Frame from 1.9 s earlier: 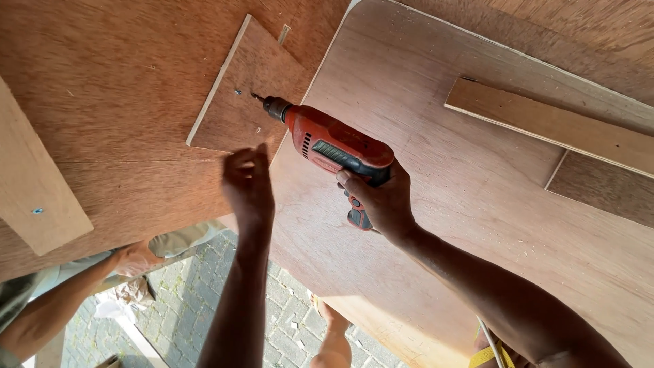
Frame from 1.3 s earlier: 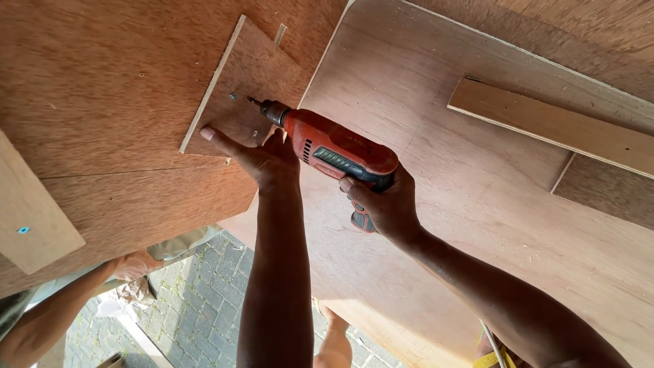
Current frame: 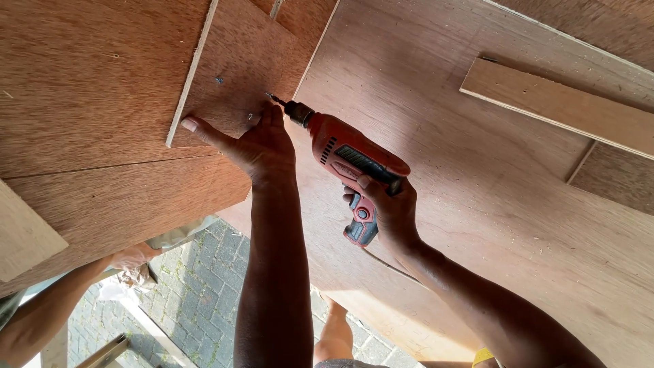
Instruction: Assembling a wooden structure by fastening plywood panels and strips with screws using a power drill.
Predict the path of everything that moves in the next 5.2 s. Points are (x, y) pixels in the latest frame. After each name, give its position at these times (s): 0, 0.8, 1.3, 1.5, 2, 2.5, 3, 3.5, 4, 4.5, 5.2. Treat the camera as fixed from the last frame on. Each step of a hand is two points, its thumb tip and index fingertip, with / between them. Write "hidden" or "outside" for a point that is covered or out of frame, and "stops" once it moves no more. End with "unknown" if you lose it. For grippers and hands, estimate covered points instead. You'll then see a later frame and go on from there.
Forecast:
red corded power drill: (353, 156) (353, 157) (349, 159) (349, 157) (346, 154) (346, 153) (354, 166) (329, 161) (333, 154) (319, 153) (316, 154)
left hand: (182, 109)/(232, 105) (179, 109)/(233, 99) (179, 112)/(236, 103) (177, 114)/(237, 100) (170, 112)/(236, 104) (171, 109)/(239, 103) (162, 116)/(238, 104) (180, 118)/(242, 99) (173, 113)/(240, 96) (164, 114)/(228, 98) (175, 111)/(237, 93)
right hand: (359, 180)/(365, 171) (358, 178)/(359, 172) (348, 184)/(353, 175) (349, 185)/(355, 177) (343, 184)/(352, 171) (343, 178)/(351, 169) (351, 205)/(361, 183) (331, 203)/(349, 166) (334, 199)/(353, 160) (325, 198)/(343, 151) (327, 197)/(348, 140)

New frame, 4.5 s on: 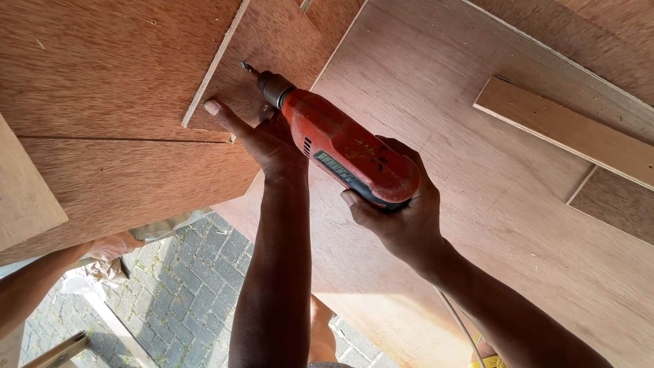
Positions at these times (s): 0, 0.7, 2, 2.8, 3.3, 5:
red corded power drill: (345, 149) (342, 150) (414, 212) (420, 242) (442, 252) (442, 252)
dark brown plywood strip: (616, 202) (616, 202) (616, 202) (616, 202) (616, 202) (486, 178)
left hand: (196, 89)/(255, 84) (205, 88)/(262, 81) (360, 175)/(390, 167) (417, 188)/(393, 207) (416, 227)/(410, 217) (405, 284)/(396, 286)
right hand: (349, 194)/(375, 148) (351, 194)/(380, 138) (420, 238)/(404, 213) outside outside (550, 290)/(556, 272)

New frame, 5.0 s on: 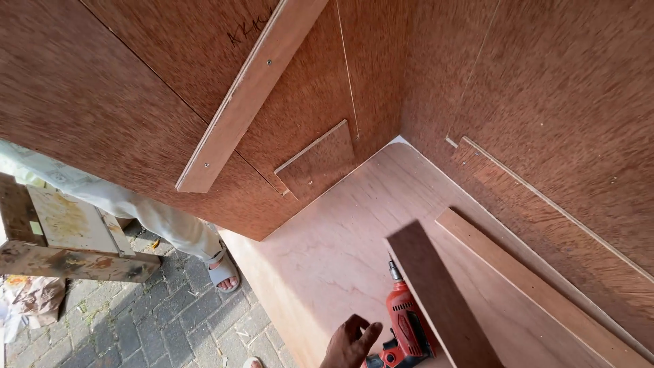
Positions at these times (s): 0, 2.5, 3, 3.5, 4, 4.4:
red corded power drill: (406, 322) hidden hidden (480, 270) (487, 93) (483, 169)
dark brown plywood strip: (445, 302) outside outside outside outside outside
left hand: (380, 319)/(370, 334) outside outside outside outside (330, 238)/(338, 233)

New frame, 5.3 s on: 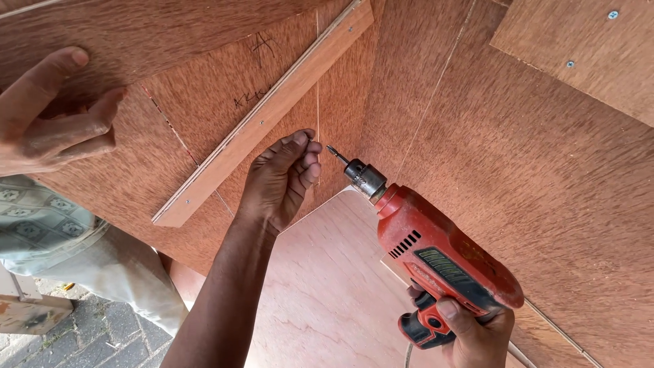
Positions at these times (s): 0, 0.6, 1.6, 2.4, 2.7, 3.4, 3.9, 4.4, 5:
red corded power drill: (439, 256) (432, 258) (415, 186) (366, 122) (366, 123) (364, 122) (356, 118) (363, 104) (357, 105)
small metal screw: hidden (315, 145) (304, 77) (263, 30) stops
left hand: (302, 138)/(312, 133) (309, 132)/(309, 150) (294, 78)/(315, 72) (265, 34)/(279, 24) (260, 32)/(277, 22) (253, 29)/(273, 32) (253, 34)/(269, 46) (252, 34)/(271, 44) (254, 35)/(268, 54)
right hand: (443, 301)/(453, 263) (429, 302)/(450, 263) (406, 229)/(426, 191) (354, 168)/(389, 130) (354, 172)/(391, 132) (350, 170)/(387, 131) (341, 167)/(378, 130) (350, 154)/(379, 116) (340, 163)/(382, 106)

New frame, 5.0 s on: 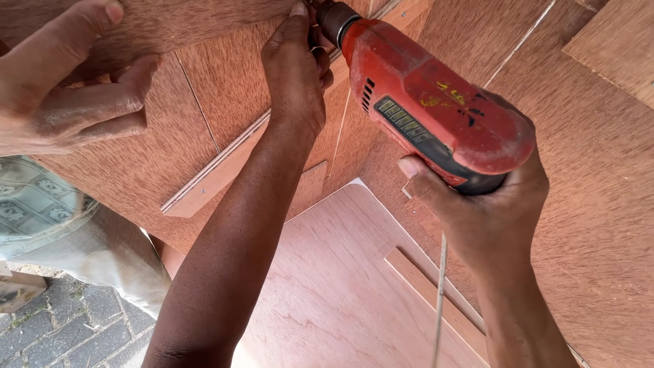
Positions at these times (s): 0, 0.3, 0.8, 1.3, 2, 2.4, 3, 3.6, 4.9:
red corded power drill: (431, 105) (429, 110) (423, 106) (411, 107) (518, 228) (507, 293) (487, 281) (466, 122) (460, 95)
small metal screw: hidden hidden hidden hidden hidden (334, 160) (321, 129) outside outside
left hand: (299, 8)/(314, 33) (300, 8)/(314, 31) (299, 7)/(314, 33) (298, 7)/(308, 31) outside/(122, 24) (344, 139)/(332, 119) (313, 111)/(308, 93) outside outside
right hand: (400, 169)/(462, 110) (400, 166)/(456, 118) (390, 164)/(456, 108) (386, 165)/(456, 101) (531, 273)/(507, 257) (528, 346)/(563, 279) (483, 347)/(533, 283) (445, 190)/(522, 125) (432, 160)/(502, 107)

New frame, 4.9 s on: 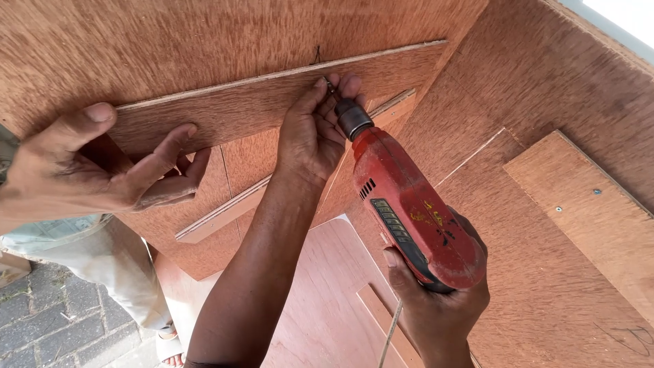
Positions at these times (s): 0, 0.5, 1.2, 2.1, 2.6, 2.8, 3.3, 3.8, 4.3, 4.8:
red corded power drill: (413, 210) (409, 206) (411, 195) (397, 196) (443, 242) (430, 279) (355, 289) (344, 262) stops
small metal screw: (328, 82) (328, 81) (326, 82) (323, 80) (320, 78) (318, 77) stops
left hand: (324, 82)/(336, 79) (324, 85)/(341, 79) (322, 86)/(342, 81) (320, 84)/(339, 80) (319, 91)/(347, 85) (322, 181)/(331, 181) (333, 215)/(349, 237) (326, 194)/(338, 214) (329, 193)/(335, 213) (295, 180)/(305, 180)
right hand: (388, 251)/(438, 226) (383, 249)/(432, 220) (385, 241)/(440, 206) (371, 240)/(423, 209) (426, 283)/(450, 268) (434, 311)/(431, 291) (393, 300)/(336, 295) (336, 300)/(341, 276) (332, 284)/(336, 273) (334, 288)/(338, 273)

